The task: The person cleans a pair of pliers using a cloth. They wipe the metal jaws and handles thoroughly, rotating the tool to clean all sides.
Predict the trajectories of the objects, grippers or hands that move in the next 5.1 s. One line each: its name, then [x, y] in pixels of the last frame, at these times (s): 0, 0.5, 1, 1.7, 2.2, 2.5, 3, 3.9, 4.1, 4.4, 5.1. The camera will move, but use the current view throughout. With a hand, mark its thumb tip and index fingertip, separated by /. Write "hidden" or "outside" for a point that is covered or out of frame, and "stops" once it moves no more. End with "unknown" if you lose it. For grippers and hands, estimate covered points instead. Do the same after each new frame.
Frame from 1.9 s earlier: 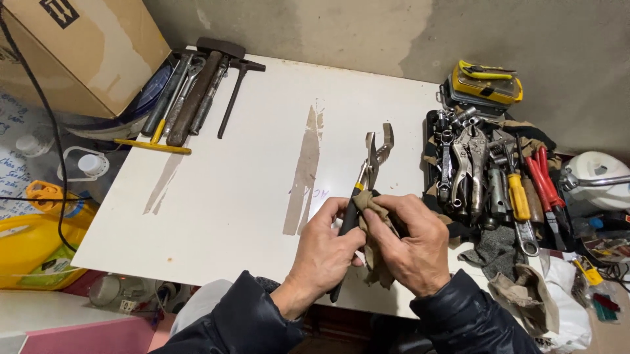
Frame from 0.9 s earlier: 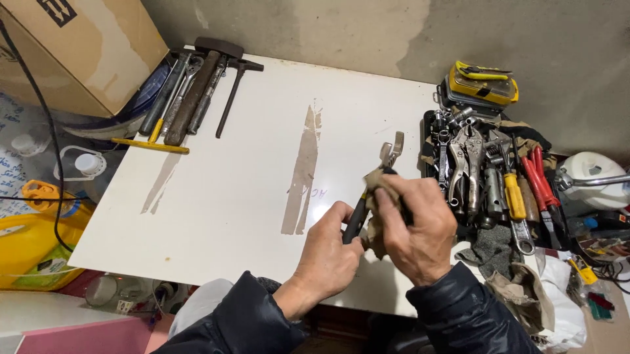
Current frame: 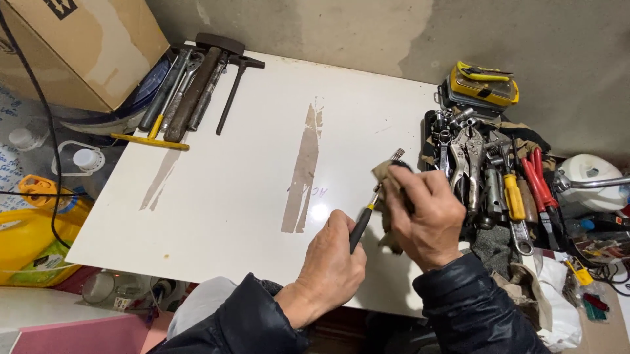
groove-joint pliers with black and yellow handles: [370, 207] [372, 211] [371, 212] [378, 213] [373, 218] [370, 221] [365, 219] [371, 223] [367, 221] [359, 221] [357, 227]
khaki and black cloth: [393, 201] [405, 198] [399, 208] [408, 212] [408, 224] [411, 221] [414, 218] [377, 233] [381, 220] [388, 230] [399, 253]
left hand: [354, 248]/[352, 240] [356, 250]/[352, 239] [364, 251]/[354, 236] [382, 246]/[355, 240] [375, 252]/[356, 237] [381, 257]/[362, 221] [378, 237]/[363, 224] [361, 246]/[361, 235] [370, 243]/[366, 228] [373, 238]/[373, 226] [376, 246]/[363, 224]
right hand: [386, 185]/[391, 170] [422, 170]/[420, 160] [402, 184]/[401, 172] [432, 181]/[425, 170] [407, 191]/[405, 181] [416, 193]/[427, 160] [426, 194]/[426, 176] [373, 227]/[371, 208] [374, 214]/[377, 200] [390, 208]/[387, 196] [378, 228]/[383, 208]

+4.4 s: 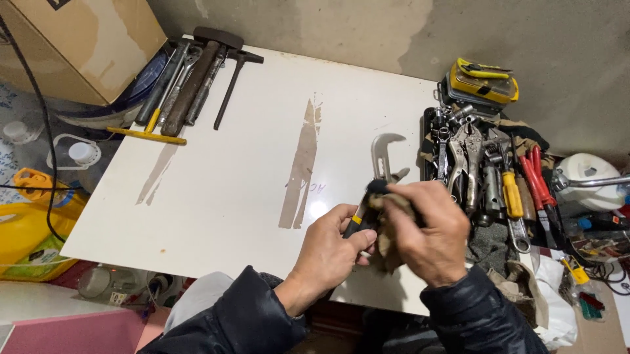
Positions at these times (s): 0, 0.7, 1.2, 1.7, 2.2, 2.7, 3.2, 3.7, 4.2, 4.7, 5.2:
groove-joint pliers with black and yellow handles: [360, 215] [358, 222] [361, 227] [363, 227] [361, 222] [358, 207] [356, 215] [366, 221] [364, 227] [365, 225] [367, 230]
khaki and black cloth: [389, 224] [399, 247] [373, 225] [375, 225] [372, 229] [403, 217] [382, 224] [395, 208] [385, 214] [393, 220] [394, 219]
left hand: [374, 232]/[374, 220] [376, 240]/[364, 219] [368, 249]/[370, 226] [361, 250]/[371, 234] [359, 247]/[371, 232] [363, 235]/[363, 191] [366, 236]/[366, 189] [374, 241]/[377, 198] [364, 245]/[374, 227] [369, 244]/[369, 240] [365, 247]/[376, 242]
right hand: [392, 203]/[389, 190] [379, 222]/[385, 203] [371, 207]/[367, 202] [368, 215]/[366, 212] [365, 220]/[360, 214] [399, 194]/[398, 183] [381, 202]/[373, 192] [396, 179]/[390, 170] [380, 194]/[375, 186] [385, 193]/[382, 188] [386, 193]/[384, 184]

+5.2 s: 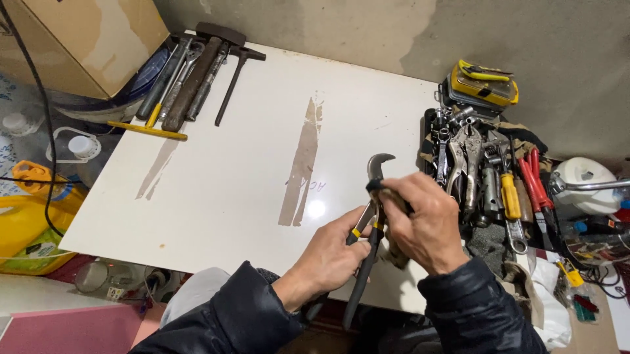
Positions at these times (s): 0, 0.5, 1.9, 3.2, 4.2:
groove-joint pliers with black and yellow handles: [367, 229] [369, 231] [375, 236] [376, 239] [370, 233]
khaki and black cloth: [394, 218] [393, 218] [410, 203] [402, 204] [398, 223]
left hand: [365, 246]/[376, 240] [366, 247]/[388, 233] [372, 251]/[392, 234] [366, 255]/[391, 241] [362, 245]/[384, 225]
right hand: [386, 193]/[385, 183] [388, 188]/[386, 180] [413, 166]/[411, 165] [395, 198]/[384, 190] [393, 220]/[382, 210]

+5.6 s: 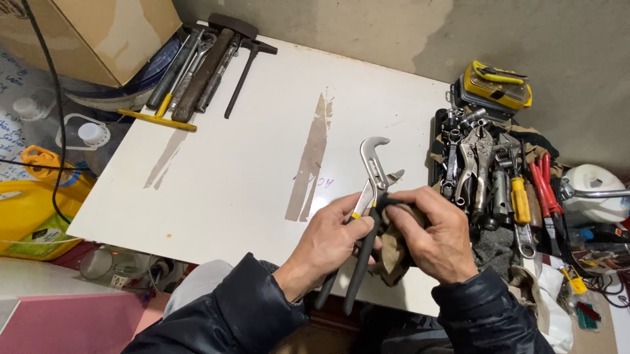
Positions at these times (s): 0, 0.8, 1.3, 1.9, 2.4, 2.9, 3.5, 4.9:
groove-joint pliers with black and yellow handles: [366, 210] [378, 212] [376, 209] [381, 218] [370, 197] [368, 194] [357, 203] [356, 195]
khaki and black cloth: [395, 241] [405, 235] [402, 245] [407, 236] [408, 268] [402, 271] [409, 283] [408, 215]
left hand: [373, 221]/[375, 193] [382, 222]/[382, 190] [374, 220]/[376, 191] [383, 243]/[389, 224] [373, 211]/[383, 208] [357, 207]/[361, 197] [340, 210]/[348, 214] [338, 206]/[340, 205]
right hand: [391, 205]/[389, 196] [410, 186]/[413, 182] [406, 196]/[406, 196] [416, 180]/[419, 199] [377, 224]/[387, 222] [379, 239]/[378, 217] [383, 237]/[380, 225] [406, 176]/[426, 175]

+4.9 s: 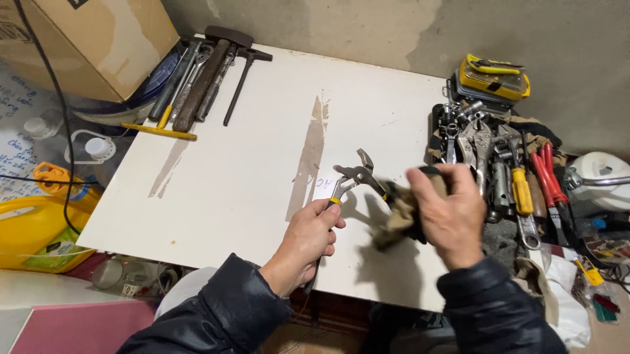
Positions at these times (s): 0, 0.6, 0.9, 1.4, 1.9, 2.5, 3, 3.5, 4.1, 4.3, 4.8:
groove-joint pliers with black and yellow handles: [352, 195] [358, 198] [356, 197] [358, 199] [354, 196] [358, 196] [359, 198] [360, 197] [362, 200] stops
khaki and black cloth: [404, 211] [362, 204] [357, 224] [366, 216] [357, 229] [361, 224] [361, 229] [362, 227] [369, 227] [362, 234] [367, 227]
left hand: [334, 206]/[338, 206] [346, 205]/[354, 214] [347, 206]/[353, 218] [347, 208]/[355, 221] [345, 206]/[351, 219] [344, 204]/[349, 199] [347, 209]/[350, 203] [348, 209]/[350, 200] [351, 212]/[351, 201] [352, 212]/[353, 202] [358, 212]/[356, 196]
right hand: [399, 173]/[420, 171] [360, 190]/[358, 174] [359, 189]/[357, 182] [362, 184]/[362, 179] [354, 194]/[354, 186] [362, 185]/[360, 179] [362, 181]/[357, 176] [366, 185]/[360, 178] [375, 182]/[368, 175] [363, 194]/[356, 186] [371, 185]/[366, 179]

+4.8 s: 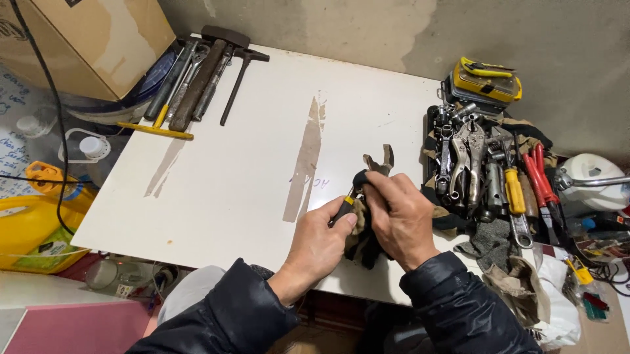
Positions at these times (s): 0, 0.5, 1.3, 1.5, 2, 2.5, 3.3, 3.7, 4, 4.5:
groove-joint pliers with black and yellow handles: [361, 199] [359, 199] [365, 190] [366, 190] [368, 186] [362, 193] [339, 195] [323, 190] [324, 194] [329, 197]
khaki and black cloth: [364, 226] [366, 228] [393, 231] [391, 239] [400, 248] [358, 266] [353, 259] [386, 230] [378, 228] [393, 176]
left hand: [355, 211]/[353, 195] [355, 212]/[360, 199] [348, 204]/[352, 191] [351, 206]/[354, 194] [345, 203]/[352, 194] [351, 200]/[354, 185] [349, 182]/[350, 188] [328, 169]/[335, 177] [333, 174]/[340, 184] [337, 186]/[343, 199]
right hand: [368, 185]/[363, 178] [369, 190]/[356, 188] [421, 186]/[418, 176] [395, 195]/[398, 180] [397, 211]/[391, 185] [364, 219]/[358, 195] [352, 224]/[360, 185] [406, 200]/[411, 178] [360, 256]/[360, 216] [378, 178]/[394, 152]

